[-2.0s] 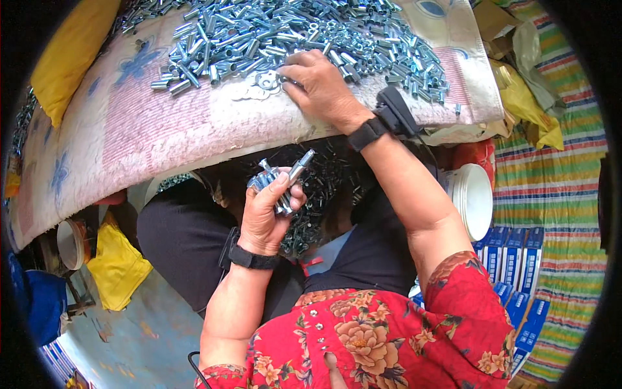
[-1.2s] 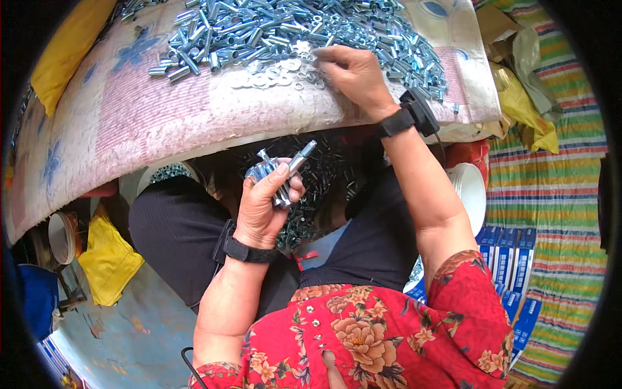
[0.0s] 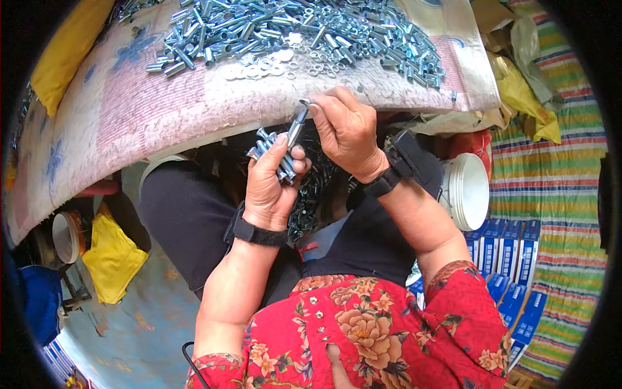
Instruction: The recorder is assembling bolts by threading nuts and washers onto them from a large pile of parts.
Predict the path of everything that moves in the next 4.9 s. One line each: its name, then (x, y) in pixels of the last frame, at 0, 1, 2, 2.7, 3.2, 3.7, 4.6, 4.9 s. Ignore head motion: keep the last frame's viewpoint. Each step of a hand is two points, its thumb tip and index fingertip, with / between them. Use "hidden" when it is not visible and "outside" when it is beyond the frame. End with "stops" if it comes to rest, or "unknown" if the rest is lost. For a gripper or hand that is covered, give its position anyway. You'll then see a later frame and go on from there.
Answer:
bunch of silver bolts: (269, 152) (291, 157) (278, 158) (277, 164) (284, 164) (271, 152) (292, 161) (279, 169)
silver bolt with sleeve: (296, 126) (317, 155) (319, 142) (323, 159) (327, 162) (309, 133) hidden hidden
flat metal washer: (305, 102) (321, 149) (321, 142) (328, 157) (333, 160) (312, 129) hidden hidden
silver hex nut: hidden hidden (338, 131) (340, 151) (344, 155) (319, 122) hidden hidden
left hand: (281, 138)/(286, 138) (315, 159)/(318, 155) (299, 152)/(304, 148) (305, 165)/(308, 160) (311, 166)/(314, 167) (289, 145)/(298, 142) (328, 178)/(324, 157) (302, 164)/(305, 158)
right hand: (312, 109)/(316, 103) (324, 142)/(326, 141) (346, 139)/(339, 122) (338, 140)/(349, 144) (364, 112)/(347, 122) (340, 141)/(333, 117) (308, 162)/(306, 165) (336, 131)/(332, 137)

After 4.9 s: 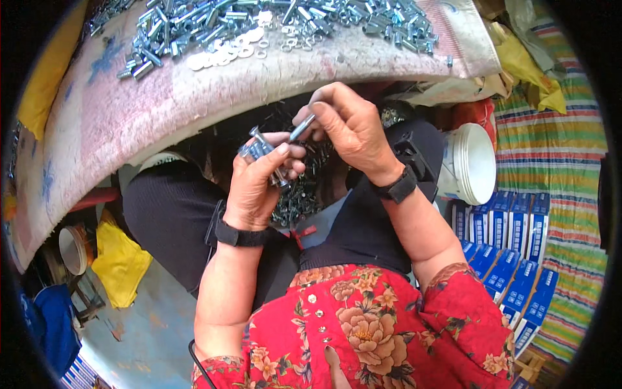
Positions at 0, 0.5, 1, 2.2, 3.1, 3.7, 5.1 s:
bunch of silver bolts: (260, 152) (265, 148) (234, 150) (245, 148) (234, 151) (235, 142) (240, 233)
silver bolt: (302, 127) (307, 143) (282, 129) (286, 129) (270, 122) (268, 111) (281, 186)
metal sleeve: hidden hidden hidden (296, 126) (269, 127) (267, 116) hidden
left hand: (284, 144)/(288, 138) (296, 143)/(299, 142) (261, 139)/(264, 144) (274, 137)/(281, 126) (264, 139)/(268, 136) (260, 128)/(271, 128) (262, 212)/(285, 205)
right hand: (315, 104)/(313, 111) (295, 153)/(298, 129) (246, 13)/(248, 2) (290, 129)/(294, 100) (289, 30)/(297, 24) (301, 7)/(314, 13) (291, 108)/(270, 101)

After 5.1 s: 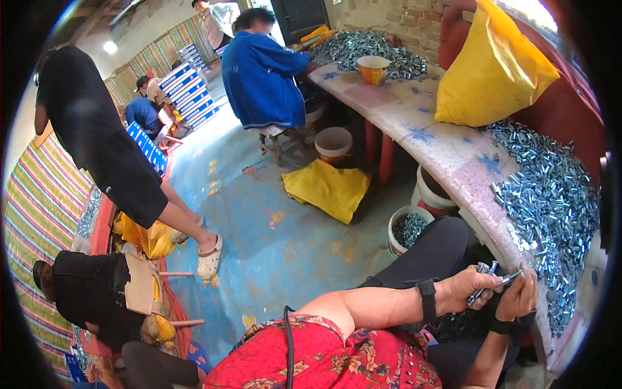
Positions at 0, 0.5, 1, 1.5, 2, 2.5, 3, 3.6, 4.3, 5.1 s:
bunch of silver bolts: (483, 275) (482, 274) (489, 292) (492, 278) (487, 278) (487, 280) (483, 284) (484, 278) (481, 285) (481, 285)
silver bolt: (509, 278) (504, 285) (500, 308) (501, 292) (498, 292) (499, 295) (494, 300) stops
metal sleeve: hidden hidden (498, 308) (497, 303) (496, 299) (495, 295) (494, 296) (493, 297) stops
flat metal washer: hidden hidden (507, 308) (500, 292) (498, 292) (499, 295) (496, 300) (496, 297) (493, 303) (494, 302)
left hand: (501, 276)/(497, 287) (493, 290)/(491, 286) (494, 313)/(497, 308) (498, 292)/(493, 295) (495, 290)/(490, 294) (494, 295)/(491, 298) (489, 302)/(487, 301) (490, 296)/(487, 297) (488, 302)/(485, 301) (488, 303)/(486, 300)
right hand: (525, 270)/(524, 263) (514, 287)/(511, 278) (508, 309)/(511, 309) (530, 295)/(533, 292) (548, 290)/(551, 291) (508, 302)/(512, 292) (501, 299)/(506, 305) (503, 299)/(507, 293) (500, 299)/(502, 309) (500, 302)/(502, 309)

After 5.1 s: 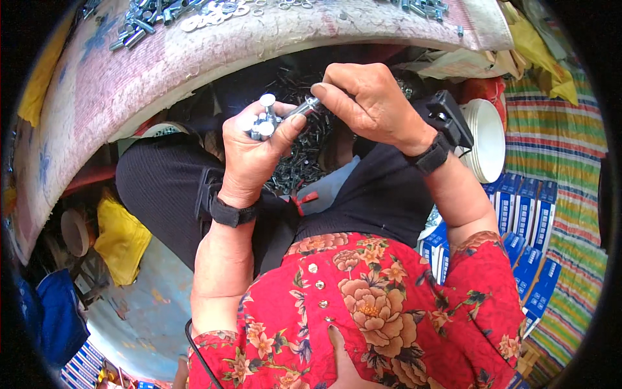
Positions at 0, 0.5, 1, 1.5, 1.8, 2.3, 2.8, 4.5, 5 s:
bunch of silver bolts: (263, 123) (261, 119) (232, 118) (252, 118) (256, 118) (246, 115) (268, 115) (245, 113) (245, 113)
silver bolt: (304, 108) (307, 110) (289, 88) (303, 104) (305, 107) (304, 102) (314, 117) hidden hidden
metal sleeve: hidden hidden hidden hidden hidden hidden hidden (321, 55) (302, 81)
silver hex nut: hidden (322, 95) (296, 84) (313, 91) (317, 92) (322, 94) hidden hidden hidden
left hand: (305, 121)/(298, 116) (302, 119)/(300, 121) (279, 107)/(281, 107) (289, 115)/(293, 119) (297, 117)/(294, 118) (281, 108)/(283, 114) (306, 120)/(302, 112) (266, 96)/(274, 95) (274, 101)/(279, 96)
right hand: (319, 96)/(335, 94) (323, 100)/(329, 94) (313, 180)/(271, 111) (314, 101)/(319, 89) (318, 101)/(323, 98) (323, 104)/(318, 88) (324, 93)/(334, 90) (338, 53)/(321, 37) (316, 80)/(311, 51)

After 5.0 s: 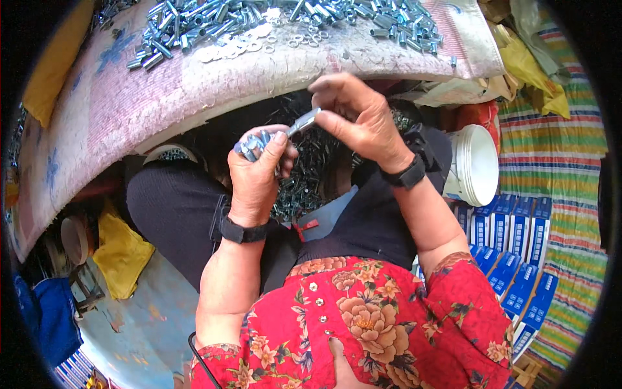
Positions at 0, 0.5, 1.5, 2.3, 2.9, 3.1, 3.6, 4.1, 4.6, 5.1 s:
bunch of silver bolts: (254, 146) (257, 149) (237, 150) (238, 136) (267, 141) (261, 141) (256, 140) (262, 143) (269, 142) (275, 146)
silver bolt: (296, 127) (295, 144) (276, 121) (267, 100) (300, 123) (292, 120) (284, 120) (291, 125) (300, 124) (315, 132)
metal sleeve: (307, 120) (296, 122) (273, 127) (266, 107) (300, 127) (291, 128) (284, 128) (291, 133) (298, 132) (312, 139)
flat metal washer: hidden hidden hidden (268, 73) (299, 109) (292, 115) (284, 116) (292, 120) (301, 120) (316, 129)
left hand: (281, 136)/(285, 131) (287, 144)/(292, 139) (259, 137)/(270, 129) (252, 120)/(260, 117) (293, 129)/(301, 122) (287, 133)/(295, 129) (279, 132)/(287, 129) (287, 137)/(293, 135) (294, 136)/(299, 135) (307, 144)/(308, 140)
right hand: (319, 118)/(316, 92) (291, 133)/(292, 114) (264, 51)/(275, 50) (281, 70)/(279, 67) (302, 104)/(300, 100) (337, 44)/(328, 36) (317, 16)/(311, 6) (408, 46)/(412, 27) (365, 48)/(382, 48) (335, 120)/(325, 104)

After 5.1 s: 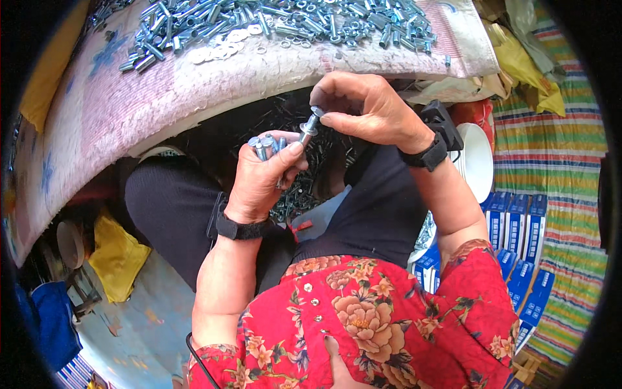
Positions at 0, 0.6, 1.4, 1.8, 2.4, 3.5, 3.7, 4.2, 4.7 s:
bunch of silver bolts: (267, 147) (268, 151) (275, 160) (249, 149) (265, 147) (241, 148) stops
silver bolt: (307, 132) (308, 145) (319, 148) (286, 129) hidden hidden hidden hidden hidden
metal sleeve: (304, 139) (306, 148) (312, 155) (284, 139) hidden hidden hidden hidden hidden
metal sleeve: hidden hidden hidden hidden hidden hidden hidden outside (289, 90)
flat metal washer: (308, 129) (311, 140) (319, 148) (286, 126) hidden hidden hidden hidden hidden
silver hex nut: (318, 111) (318, 128) (328, 139) (288, 117) hidden hidden hidden hidden hidden
left hand: (299, 144)/(300, 141) (302, 155)/(303, 151) (306, 163)/(303, 155) (278, 145)/(279, 141) (307, 167)/(290, 120) (261, 135)/(274, 137) (259, 134)/(273, 136) (260, 134)/(276, 134) (267, 134)/(279, 135)
right hand: (328, 120)/(318, 104) (321, 136)/(328, 120) (346, 81)/(317, 76) (329, 122)/(318, 101) (304, 140)/(305, 142) (296, 30)/(302, 26) (298, 24)/(306, 18) outside (301, 87)/(289, 81)

